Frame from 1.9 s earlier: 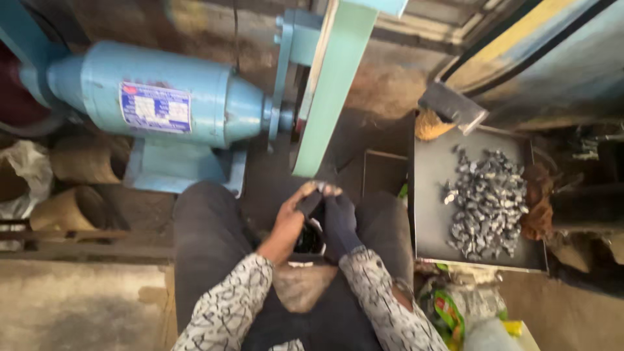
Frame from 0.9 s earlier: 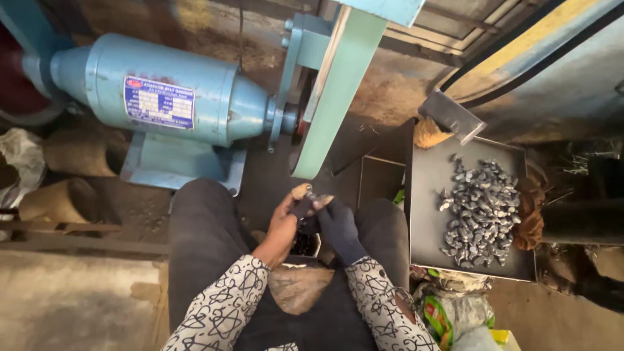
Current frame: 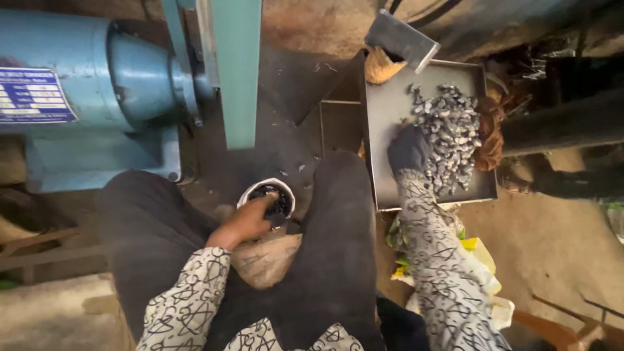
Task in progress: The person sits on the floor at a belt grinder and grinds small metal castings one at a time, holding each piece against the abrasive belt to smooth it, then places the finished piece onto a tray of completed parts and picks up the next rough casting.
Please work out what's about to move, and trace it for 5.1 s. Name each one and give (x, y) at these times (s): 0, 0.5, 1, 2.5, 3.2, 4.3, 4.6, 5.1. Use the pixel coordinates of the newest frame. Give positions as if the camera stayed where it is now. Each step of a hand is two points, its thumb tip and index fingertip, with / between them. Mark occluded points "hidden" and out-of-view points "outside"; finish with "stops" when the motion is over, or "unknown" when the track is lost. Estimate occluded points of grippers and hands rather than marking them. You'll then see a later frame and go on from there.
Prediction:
small metal casting: hidden (248, 180) (248, 175) (256, 172) (255, 163) hidden hidden hidden
small metal casting: hidden (379, 151) (379, 151) (379, 151) (379, 151) (256, 175) (241, 194) (252, 156)
left hand: (269, 221)/(275, 192) (239, 179)/(247, 164) (241, 167)/(251, 160) (242, 166)/(251, 160) (252, 181)/(254, 152) (245, 171)/(247, 162) (236, 170)/(243, 166) (247, 162)/(254, 147)
right hand: (396, 137)/(401, 128) (256, 184)/(255, 171) (254, 174)/(250, 177) (257, 182)/(261, 167) (268, 176)/(266, 174) (259, 189)/(267, 165) (247, 186)/(243, 195) (258, 153)/(252, 162)

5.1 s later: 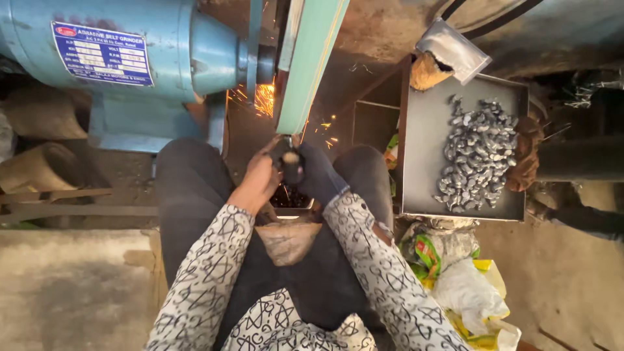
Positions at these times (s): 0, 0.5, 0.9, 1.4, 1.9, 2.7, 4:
small metal casting: (292, 142) (282, 154) (306, 143) (298, 140) (308, 157) (297, 151) hidden
left hand: (283, 149)/(291, 135) (266, 155)/(270, 140) (296, 159)/(300, 138) (286, 153)/(291, 137) (297, 182)/(305, 146) (293, 164)/(297, 149) (271, 229)/(279, 196)
right hand: (294, 142)/(287, 149) (289, 153)/(285, 156) (310, 144)/(305, 148) (304, 138)/(299, 134) (312, 165)/(315, 157) (300, 165)/(295, 154) (428, 192)/(453, 191)

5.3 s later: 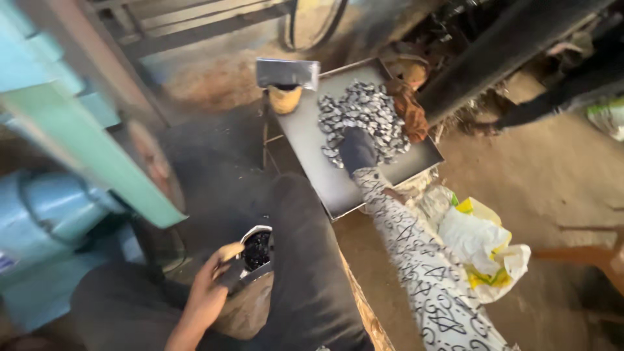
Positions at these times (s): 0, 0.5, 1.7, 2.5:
small metal casting: hidden (223, 253) (207, 217) (209, 208)
left hand: (235, 269)/(236, 249) (220, 241)/(227, 228) (198, 220)/(208, 212) (214, 231)/(213, 214)
right hand: (338, 134)/(340, 132) (235, 266)/(224, 247) (208, 226)/(206, 238) (215, 205)/(216, 211)

